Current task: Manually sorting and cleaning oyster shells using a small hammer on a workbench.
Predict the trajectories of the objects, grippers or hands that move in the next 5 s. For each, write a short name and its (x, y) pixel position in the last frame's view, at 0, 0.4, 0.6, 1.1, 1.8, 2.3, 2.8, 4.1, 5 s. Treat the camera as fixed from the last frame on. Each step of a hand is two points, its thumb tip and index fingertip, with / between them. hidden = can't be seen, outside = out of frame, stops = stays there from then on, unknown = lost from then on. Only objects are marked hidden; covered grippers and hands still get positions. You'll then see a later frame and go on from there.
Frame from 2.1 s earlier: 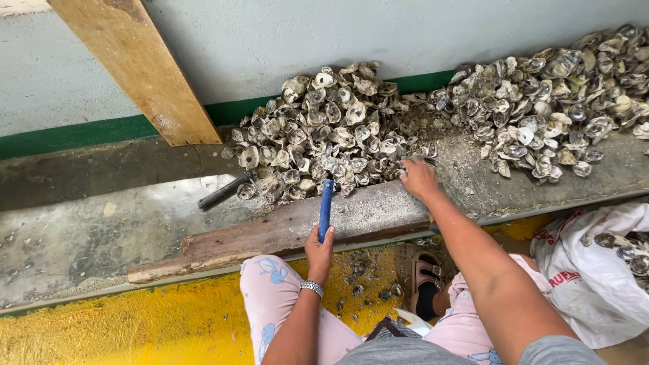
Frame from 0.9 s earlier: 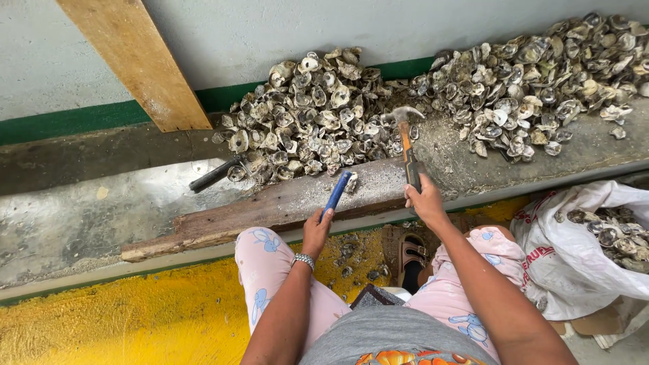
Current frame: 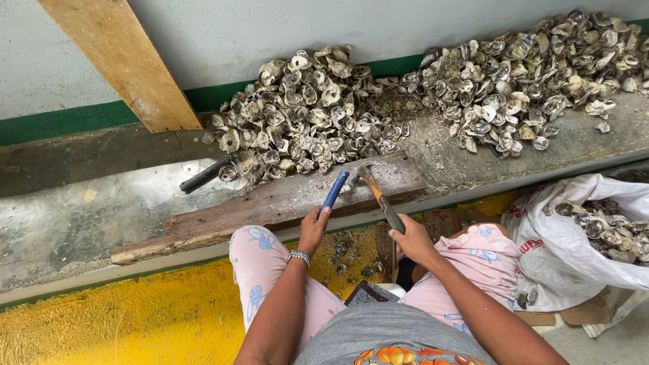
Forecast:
blue-handled punch tool: (334, 193) (337, 191) (339, 193) (336, 196) (334, 203) (336, 203) (337, 200) (348, 209) (345, 194)
orange and black claw hammer: (381, 200) (381, 209) (387, 207) (397, 200) (376, 210) (378, 208) (396, 181) (406, 172) (406, 172)
whitish oyster shell: (352, 181) (352, 181) (352, 181) (352, 181) (352, 181) (352, 181) (352, 181) (375, 190) (377, 191)
left hand: (329, 208)/(329, 215) (328, 206)/(330, 215) (331, 208)/(332, 217) (329, 211)/(328, 220) (331, 215)/(328, 218) (333, 216)/(328, 220) (333, 216)/(332, 222) (342, 225)/(338, 223) (332, 210)/(322, 202)
right hand: (391, 233)/(393, 220) (381, 235)/(380, 232) (385, 233)/(384, 228) (397, 238)/(401, 221) (395, 242)/(394, 215) (392, 240)/(394, 213) (391, 202)/(394, 194) (373, 189)/(374, 189) (370, 194)/(375, 190)

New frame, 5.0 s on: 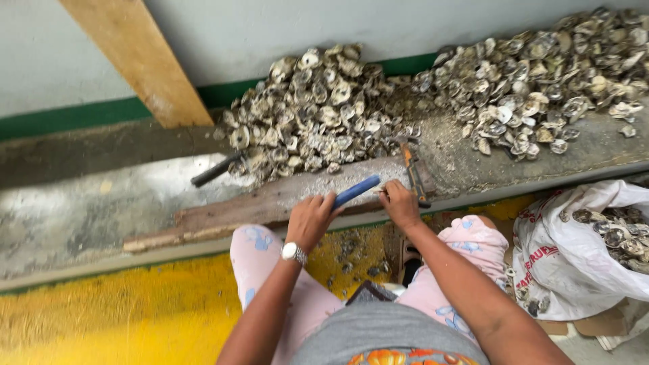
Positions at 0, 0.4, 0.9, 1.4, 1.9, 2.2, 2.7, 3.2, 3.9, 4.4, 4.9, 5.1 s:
blue-handled punch tool: (354, 192) (397, 187) (371, 191) (348, 200) (341, 196) (342, 201) (342, 205) (343, 200) (334, 200) (363, 212) (365, 219) (367, 221)
whitish oyster shell: (384, 191) (387, 199) (491, 196) hidden hidden hidden hidden hidden hidden hidden hidden hidden
white and grey oyster shell: hidden hidden hidden hidden hidden hidden hidden hidden (377, 117) (377, 181) (372, 181) (372, 181)
left hand: (340, 208)/(331, 199) (372, 197)/(369, 179) (357, 210)/(348, 195) (340, 218)/(329, 205) (329, 215)/(326, 201) (330, 219)/(326, 211) (328, 222)/(327, 209) (331, 216)/(329, 206) (327, 221)/(321, 212) (334, 220)/(337, 212) (337, 224)/(341, 215) (337, 226)/(343, 216)
right hand: (380, 193)/(386, 189) (382, 196)/(387, 194) (501, 197)/(501, 196) (585, 246)/(581, 251) (437, 148)/(436, 148) (400, 119)/(402, 116) (413, 80)/(408, 69) (407, 99)/(410, 87) (378, 109)/(375, 110) (380, 180)/(378, 170) (409, 184)/(421, 176) (405, 174)/(407, 180)

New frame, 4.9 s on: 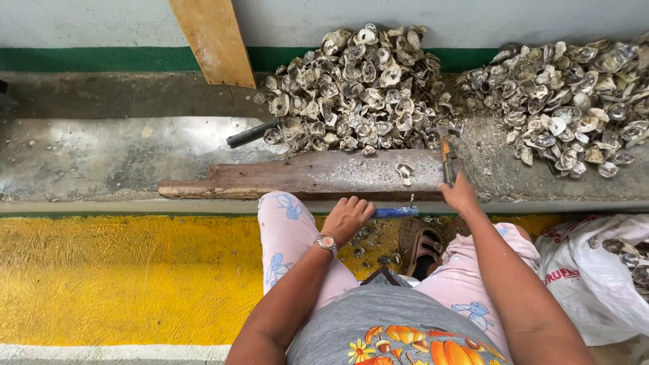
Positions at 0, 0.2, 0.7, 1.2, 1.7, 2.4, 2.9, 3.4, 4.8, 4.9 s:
blue-handled punch tool: (392, 212) (394, 214) (398, 219) (372, 185) (388, 169) (389, 176) (389, 177) (389, 177) (386, 191) (380, 188)
orange and black claw hammer: (448, 168) (447, 165) (445, 189) (436, 196) (434, 198) (432, 198) (430, 195) (428, 194) (449, 168) (449, 168)
white and grey oyster shell: (405, 174) (405, 174) (405, 174) (405, 174) (405, 174) (405, 174) (405, 174) (405, 174) (403, 189) (410, 189)
left hand: (363, 212)/(368, 204) (362, 214)/(370, 205) (367, 217)/(372, 211) (363, 204)/(356, 195) (381, 186)/(375, 184) (382, 189)/(375, 185) (383, 193)/(373, 191) (382, 195)/(373, 194) (380, 211)/(371, 207) (377, 209)/(370, 206)
right hand: (440, 184)/(454, 178) (439, 174)/(439, 180) (438, 217)/(438, 215) (431, 222)/(433, 229) (430, 226)/(432, 231) (429, 230)/(432, 226) (430, 223)/(433, 223) (429, 224)/(433, 222) (400, 185)/(397, 188) (408, 186)/(407, 188)

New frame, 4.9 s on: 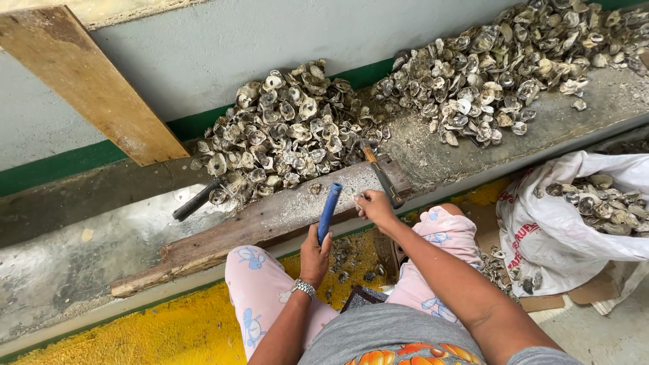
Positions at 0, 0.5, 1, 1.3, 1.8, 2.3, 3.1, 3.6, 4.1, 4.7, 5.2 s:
blue-handled punch tool: (329, 211) (321, 209) (307, 204) (294, 206) (299, 210) (292, 207) (316, 205) (318, 206) (319, 205) stops
orange and black claw hammer: (380, 174) (380, 174) (380, 174) (380, 174) (380, 174) (380, 174) (379, 173) (376, 192) (352, 195) (369, 172) (372, 179)
white and grey oyster shell: (361, 202) (436, 183) hidden hidden hidden hidden hidden hidden hidden hidden hidden
dark grey oyster shell: hidden hidden hidden hidden (390, 127) (370, 122) (332, 195) (332, 195) (332, 195) (332, 195) (343, 195)
left hand: (332, 232)/(325, 231) (324, 228)/(319, 230) (314, 221)/(309, 227) (303, 223)/(301, 231) (305, 225)/(302, 227) (301, 222)/(299, 227) (316, 220)/(314, 219) (318, 220)/(316, 221) stops
right hand: (356, 200)/(356, 202) (446, 186)/(438, 188) (486, 196)/(479, 195) (412, 155)/(407, 155) (389, 134)/(397, 126) (374, 136)/(375, 127) (381, 195)/(389, 192) (382, 217)/(382, 218) (367, 221)/(367, 209) (376, 189)/(383, 184) (346, 198)/(345, 195)

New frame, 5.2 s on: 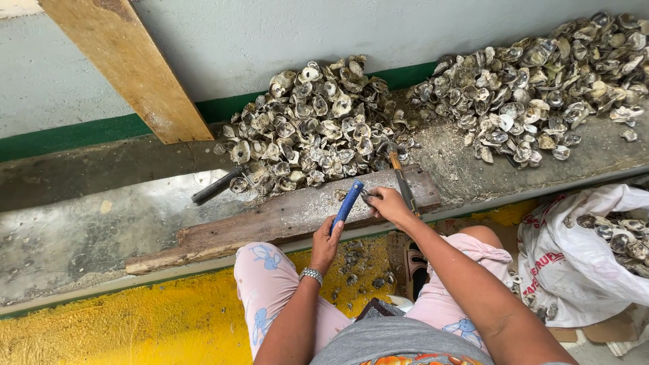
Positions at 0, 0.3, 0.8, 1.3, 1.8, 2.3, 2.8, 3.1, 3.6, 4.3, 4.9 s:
blue-handled punch tool: (347, 206) (320, 197) (300, 198) (303, 199) (309, 198) (319, 199) (339, 207) (340, 211) (339, 212) (351, 216) (368, 222)
orange and black claw hammer: (403, 184) (403, 184) (403, 184) (403, 184) (403, 184) (403, 184) (400, 177) (408, 184) (402, 208) (391, 182) (385, 188)
dark grey oyster shell: (369, 197) (408, 204) hidden hidden hidden hidden hidden hidden hidden hidden hidden
small brownish oyster shell: (341, 195) (341, 195) (341, 195) (341, 195) (349, 191) (353, 198) (358, 204) (358, 204) (358, 204) (358, 204) (396, 206)
left hand: (341, 222)/(341, 221) (321, 217)/(325, 217) (306, 215)/(313, 220) (307, 215)/(309, 217) (312, 215)/(312, 216) (320, 216)/(320, 217) (334, 221)/(330, 219) (335, 223)/(329, 223) (334, 225)/(328, 223) (343, 230)/(338, 227) (355, 236)/(352, 230)
right hand: (369, 200)/(367, 197) (403, 208)/(401, 202) (485, 199)/(478, 193) (341, 203)/(338, 190) (357, 185)/(349, 182) (359, 193)/(358, 188) (403, 191)/(406, 191) (405, 201)/(406, 203) (403, 238)/(398, 228) (389, 196)/(397, 193) (390, 207)/(387, 200)

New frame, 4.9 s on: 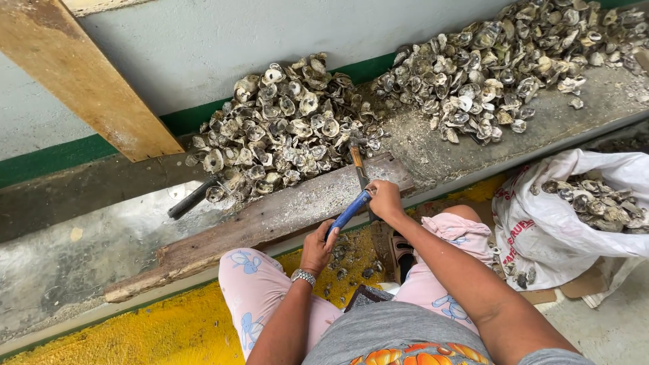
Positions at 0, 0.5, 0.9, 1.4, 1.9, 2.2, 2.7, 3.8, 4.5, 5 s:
blue-handled punch tool: (349, 213) (292, 203) (263, 193) stops
small brownish oyster shell: (370, 193) (482, 181) hidden hidden hidden hidden hidden hidden hidden hidden
large pale oyster shell: hidden hidden hidden hidden (362, 113) (362, 110) (312, 129) hidden hidden hidden
small pale oyster shell: hidden hidden hidden hidden hidden hidden hidden hidden (399, 139) (366, 130)
left hand: (338, 228)/(334, 223) (307, 221)/(303, 225) (279, 200)/(279, 210) stops
right hand: (370, 196)/(367, 189) (481, 179)/(485, 175) (481, 212)/(486, 207) (382, 137)/(383, 124) (365, 129)/(360, 114) (367, 106)/(361, 99) (314, 124)/(309, 116) (371, 127)/(363, 113) (394, 140)/(399, 135) (379, 121)/(374, 118)

